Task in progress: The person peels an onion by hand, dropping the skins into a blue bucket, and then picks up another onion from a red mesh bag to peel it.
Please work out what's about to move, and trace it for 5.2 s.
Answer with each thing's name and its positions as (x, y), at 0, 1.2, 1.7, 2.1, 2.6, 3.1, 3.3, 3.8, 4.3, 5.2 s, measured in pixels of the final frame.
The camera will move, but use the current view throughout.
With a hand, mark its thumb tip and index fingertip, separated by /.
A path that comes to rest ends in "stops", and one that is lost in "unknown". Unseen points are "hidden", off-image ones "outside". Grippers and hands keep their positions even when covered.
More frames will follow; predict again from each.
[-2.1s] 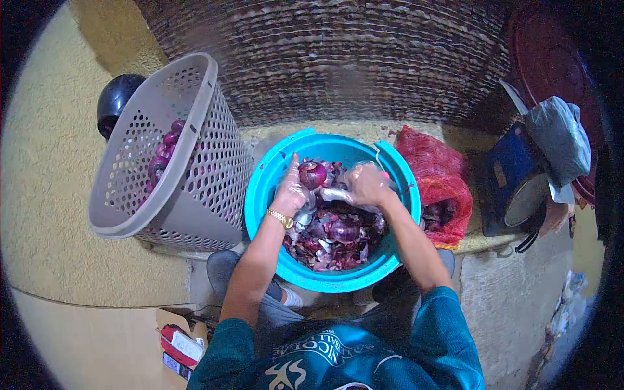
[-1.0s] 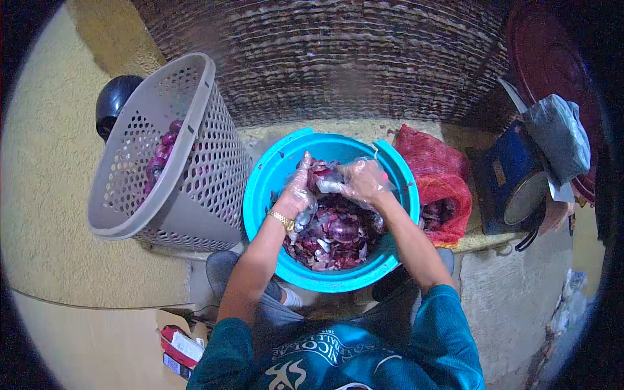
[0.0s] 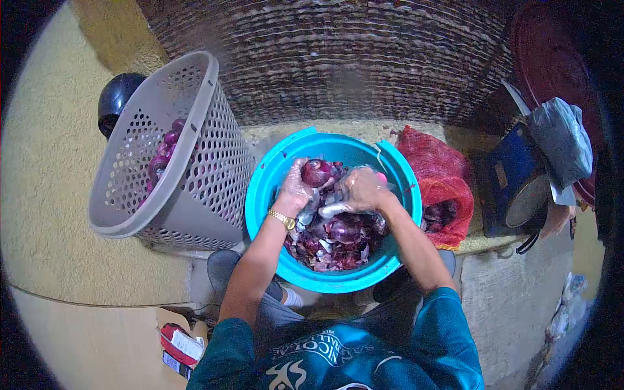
small knife with pink handle: (355, 182) (346, 173) (353, 183) (347, 168) (347, 172) (353, 179) (355, 183) (348, 173) (348, 175) (348, 181)
left hand: (304, 157)/(317, 157) (302, 150)/(318, 155) (299, 148)/(311, 152) (309, 155)/(317, 153) (311, 154)/(320, 153) (308, 150)/(321, 156) (299, 149)/(312, 155) (305, 150)/(332, 164) (307, 150)/(337, 163) (295, 148)/(325, 158)
right hand: (332, 214)/(345, 194) (324, 179)/(344, 175) (328, 201)/(343, 189) (327, 179)/(353, 170) (325, 178)/(346, 174) (325, 198)/(344, 188) (327, 208)/(350, 197) (332, 194)/(348, 169) (329, 194)/(344, 173) (327, 205)/(342, 187)

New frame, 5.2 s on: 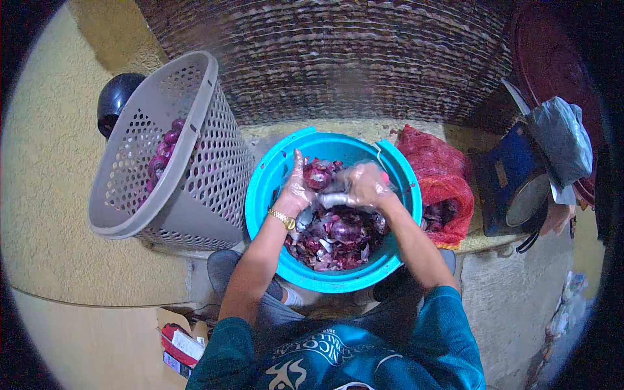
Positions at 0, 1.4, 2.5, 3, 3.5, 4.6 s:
left hand: (295, 147)/(324, 158) (301, 148)/(331, 160) (304, 150)/(337, 163) (305, 151)/(334, 163) (292, 151)/(313, 157) (307, 151)/(330, 161)
right hand: (327, 204)/(342, 187) (327, 195)/(347, 188) (330, 192)/(338, 170) (329, 189)/(346, 180) (333, 200)/(334, 188) (327, 188)/(343, 170)

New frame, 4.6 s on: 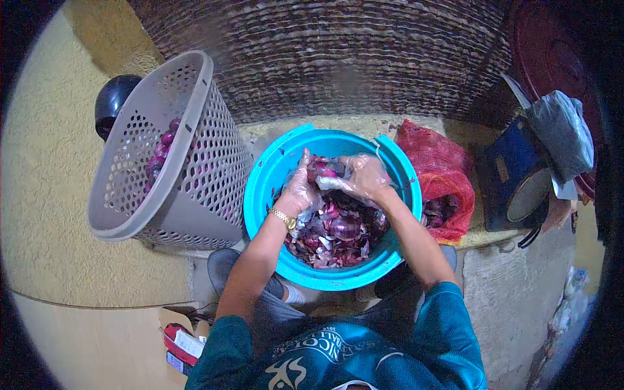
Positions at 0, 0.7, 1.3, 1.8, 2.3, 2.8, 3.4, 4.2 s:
small knife with pink handle: (346, 171) (353, 183) (346, 168) stops
left hand: (304, 148)/(328, 157) (294, 148)/(312, 155) (312, 151)/(325, 155) (309, 150)/(322, 155) (307, 149)/(318, 152) (306, 148)/(328, 156) stops
right hand: (325, 185)/(342, 167) (325, 208)/(348, 193) (327, 184)/(348, 164) (324, 182)/(347, 167) (326, 177)/(341, 172) (329, 184)/(350, 165) (326, 179)/(344, 171) (328, 186)/(351, 169)

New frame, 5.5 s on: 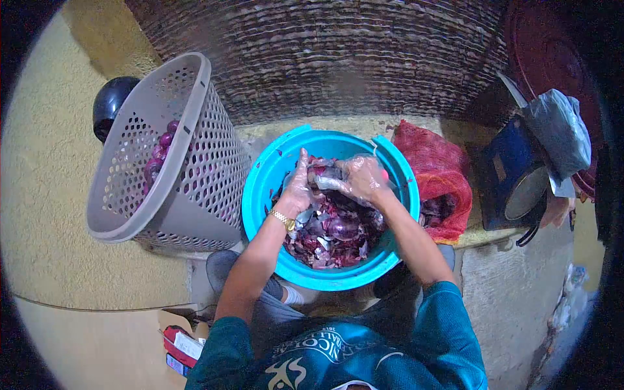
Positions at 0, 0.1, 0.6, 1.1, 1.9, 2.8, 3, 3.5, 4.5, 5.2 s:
left hand: (303, 148)/(325, 162) (302, 148)/(326, 160) (288, 148)/(313, 156) (285, 153)/(307, 157) (293, 149)/(313, 156) (302, 153)/(313, 153) (298, 149)/(314, 154) (304, 149)/(319, 157) (305, 153)/(316, 154) (299, 148)/(313, 155)
right hand: (325, 183)/(341, 172) (326, 183)/(341, 174) (336, 203)/(347, 191) (328, 184)/(334, 172) (334, 172)/(340, 155) (325, 182)/(343, 165) (329, 182)/(341, 162) (324, 185)/(342, 167) (324, 184)/(346, 168) (322, 175)/(337, 173)

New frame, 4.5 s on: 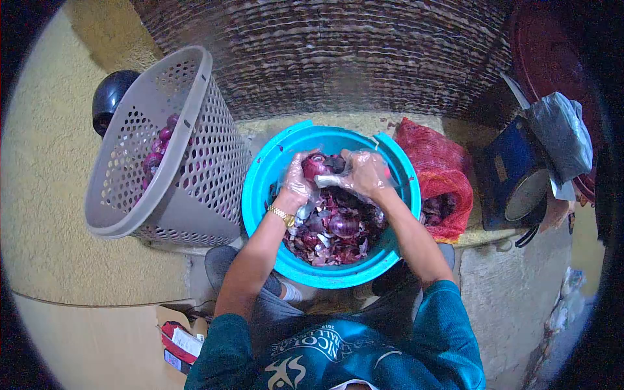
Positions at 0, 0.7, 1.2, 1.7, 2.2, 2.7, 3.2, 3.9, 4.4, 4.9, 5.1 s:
red onion: (315, 167) (317, 163) (316, 167) (317, 162) (326, 157) (342, 147) (324, 159) (305, 161) (310, 163) stops
small knife with pink handle: (344, 165) (346, 167) (350, 172) (351, 172) (356, 157) (364, 154) (352, 157) (342, 164) stops
left hand: (307, 149)/(317, 150) (301, 143)/(314, 151) (303, 145)/(316, 149) (311, 154)/(310, 145) (322, 171)/(324, 143) (331, 183)/(317, 150) (335, 169)/(319, 143) (286, 141)/(305, 146) (289, 141)/(314, 146) (296, 141)/(322, 151) (294, 141)/(316, 147)
right hand: (325, 180)/(348, 164) (323, 171)/(338, 170) (322, 185)/(341, 179) (324, 195)/(339, 179) (331, 148)/(340, 146) (349, 132)/(336, 148) (336, 142)/(334, 153) (334, 168)/(347, 162) (327, 169)/(340, 161) (326, 178)/(344, 163) (325, 175)/(343, 162)

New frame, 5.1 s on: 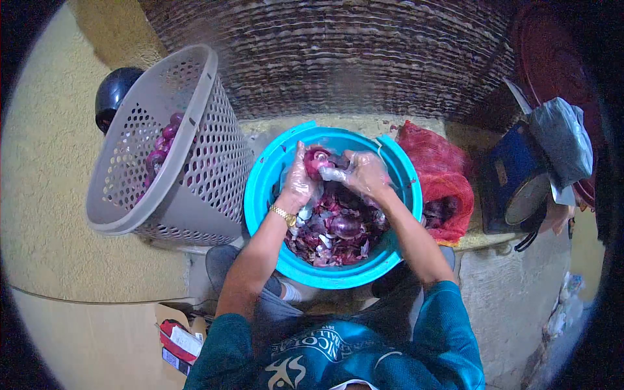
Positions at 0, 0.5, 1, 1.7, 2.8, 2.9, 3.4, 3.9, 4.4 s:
small knife with pink handle: (346, 164) (346, 165) (346, 162) (347, 165) (346, 168) (346, 169) (345, 169) (347, 175) (347, 177)
right hand: (328, 176)/(346, 164) (325, 168)/(336, 167) (327, 177)/(349, 167) (328, 165)/(341, 169) (330, 187)/(347, 163) (329, 187)/(348, 166) (329, 186)/(345, 165) (331, 185)/(344, 175) (327, 197)/(344, 178)

